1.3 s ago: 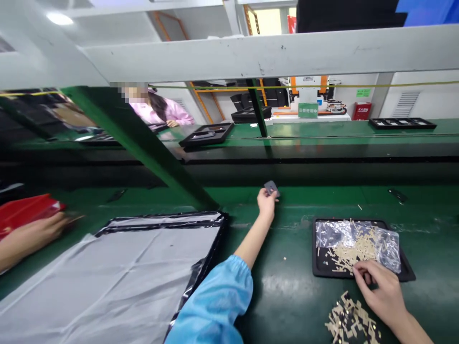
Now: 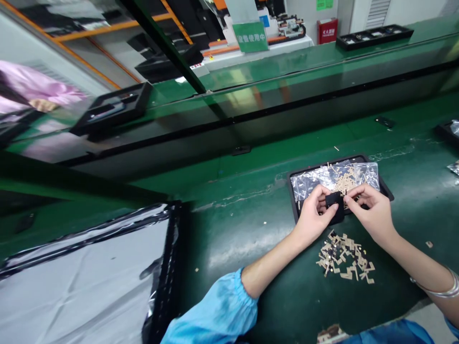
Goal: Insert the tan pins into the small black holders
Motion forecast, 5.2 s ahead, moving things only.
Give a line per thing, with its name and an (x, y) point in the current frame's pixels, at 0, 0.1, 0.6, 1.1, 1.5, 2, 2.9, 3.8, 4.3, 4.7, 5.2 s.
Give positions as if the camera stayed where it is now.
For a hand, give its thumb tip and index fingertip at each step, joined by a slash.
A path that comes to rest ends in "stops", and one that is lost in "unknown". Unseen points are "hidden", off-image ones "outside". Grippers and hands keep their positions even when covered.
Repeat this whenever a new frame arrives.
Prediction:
small black holder: (335, 205) (334, 206) (332, 206) (332, 206) (332, 206) (330, 205) (331, 199) (330, 203) (319, 194) (249, 152) (251, 156)
left hand: (344, 205)/(330, 202) (343, 205)/(330, 202) (343, 206)/(331, 201) (342, 206)/(332, 201) (343, 205)/(331, 200) (342, 203)/(332, 195) (345, 208)/(341, 183) (334, 208)/(348, 190) (334, 196)/(334, 175) (247, 151)/(248, 151) (256, 156)/(253, 150)
right hand: (345, 198)/(347, 200) (345, 198)/(346, 200) (343, 197)/(346, 199) (343, 197)/(347, 199) (345, 193)/(345, 194) (342, 197)/(347, 196) (343, 202)/(348, 202) (342, 204)/(347, 209) (337, 206)/(339, 207) (333, 219)/(333, 225) (336, 240)/(340, 238)

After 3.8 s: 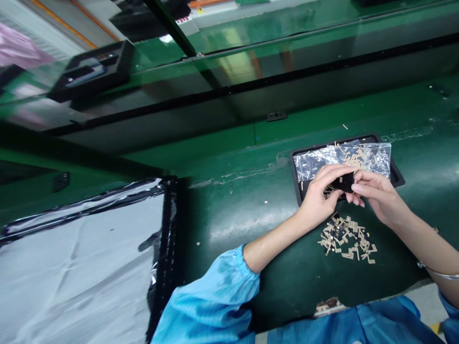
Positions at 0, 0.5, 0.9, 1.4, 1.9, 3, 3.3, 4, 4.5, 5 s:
small black holder: (344, 183) (331, 172) (247, 125) (249, 127) (278, 118) stops
left hand: (340, 190)/(358, 172) (341, 177)/(343, 154) (245, 125)/(246, 125) (255, 131)/(251, 122) (342, 229)/(343, 220) (343, 195)/(338, 202) (342, 193)/(335, 202) (316, 151)/(305, 169) (310, 162)/(309, 166) (334, 201)/(323, 206)
right hand: (351, 186)/(354, 191) (344, 188)/(345, 190) (338, 202)/(337, 207) (338, 222)/(343, 221) (348, 223)/(353, 226) (341, 196)/(343, 202) (338, 198)/(339, 203) (348, 189)/(352, 196) stops

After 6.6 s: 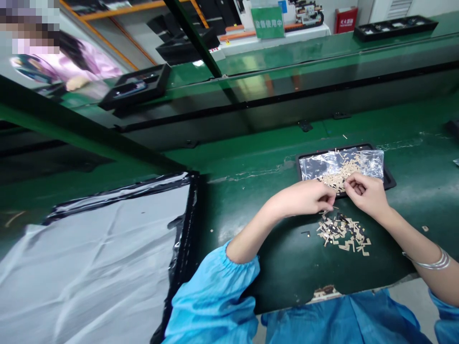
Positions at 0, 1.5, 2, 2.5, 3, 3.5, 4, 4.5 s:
small tan and black pin: hidden hidden hidden hidden (342, 177) (340, 179) (340, 181) (353, 170)
left hand: (331, 209)/(330, 213) (339, 183)/(345, 185) (339, 185)/(343, 189) (340, 179)/(340, 183) (338, 180)/(343, 182) (338, 182)/(344, 184) (338, 183)/(343, 187) (339, 176)/(337, 183)
right hand: (347, 184)/(347, 190) (345, 181)/(341, 183) (343, 182)/(341, 185) (358, 172)/(355, 175) (347, 180)/(344, 181) (344, 181)/(343, 182) (344, 183)/(342, 185) (357, 172)/(352, 173)

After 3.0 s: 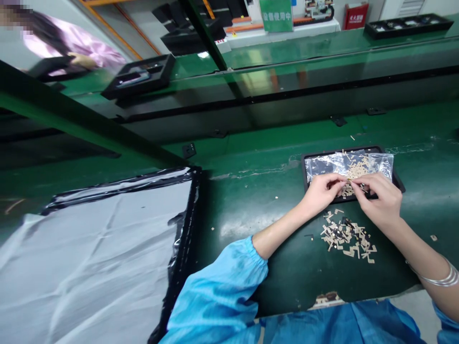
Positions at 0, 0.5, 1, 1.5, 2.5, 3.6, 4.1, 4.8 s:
small black holder: (189, 150) (189, 150) (189, 150) (189, 150) (189, 150) (221, 143) (224, 140) (334, 185)
small tan and black pin: (349, 180) (347, 182) (347, 185) (360, 173) (345, 191) (347, 190) (346, 189) (354, 182)
left hand: (345, 183)/(350, 186) (345, 185)/(351, 188) (344, 186)/(349, 190) (348, 179)/(344, 186) (351, 187)/(340, 194) (227, 147)/(210, 149) (223, 140)/(221, 140) (346, 189)/(335, 182)
right hand: (355, 184)/(352, 185) (351, 185)/(351, 185) (351, 186)/(349, 188) (365, 176)/(360, 176) (350, 193)/(347, 195) (351, 192)/(349, 196) (351, 190)/(349, 195) (354, 182)/(357, 184)

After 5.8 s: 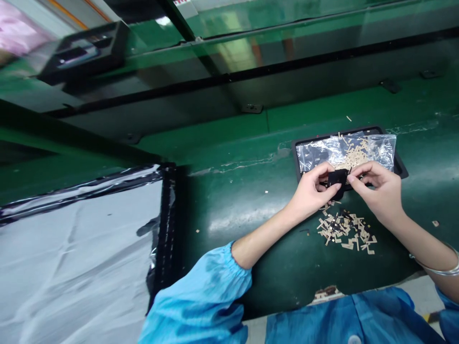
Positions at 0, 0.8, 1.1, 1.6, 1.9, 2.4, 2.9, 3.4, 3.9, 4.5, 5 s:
small black holder: (338, 183) (336, 185) (335, 185) (333, 186) (332, 186) (334, 185) (335, 185) (334, 192) (339, 180) (331, 179) (332, 183)
small tan and black pin: (350, 172) (350, 170) (350, 170) (351, 169) (351, 169) (351, 169) (350, 168) (351, 179) (348, 183) (349, 182) hidden
left hand: (345, 186)/(335, 183) (347, 186)/(335, 182) (347, 186)/(336, 181) (347, 187)/(336, 180) (346, 186)/(337, 180) (349, 187)/(337, 180) (348, 186)/(334, 176) (349, 194)/(337, 182) (354, 195)/(342, 168) (348, 189)/(343, 166) (346, 188)/(345, 168)

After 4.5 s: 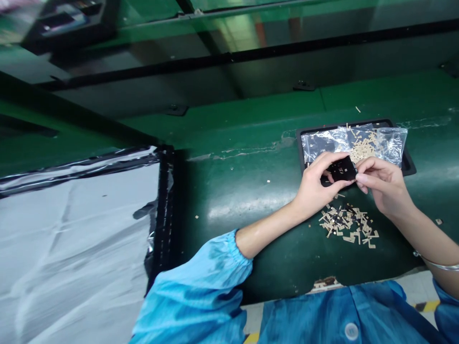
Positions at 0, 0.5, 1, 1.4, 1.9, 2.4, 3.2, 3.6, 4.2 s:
small black holder: (342, 170) (343, 174) (345, 174) (346, 176) (339, 169) (319, 138) (296, 102) stops
left hand: (355, 182)/(351, 158) (352, 182)/(354, 160) (348, 180)/(350, 156) (350, 181)/(350, 156) (346, 166)/(339, 168) unknown
right hand: (354, 177)/(359, 178) (359, 172)/(363, 178) (362, 165)/(365, 174) (365, 164)/(365, 175) (361, 171)/(355, 170) (344, 192)/(344, 195) (349, 193)/(354, 202) (358, 177)/(353, 176) (356, 169)/(358, 169)

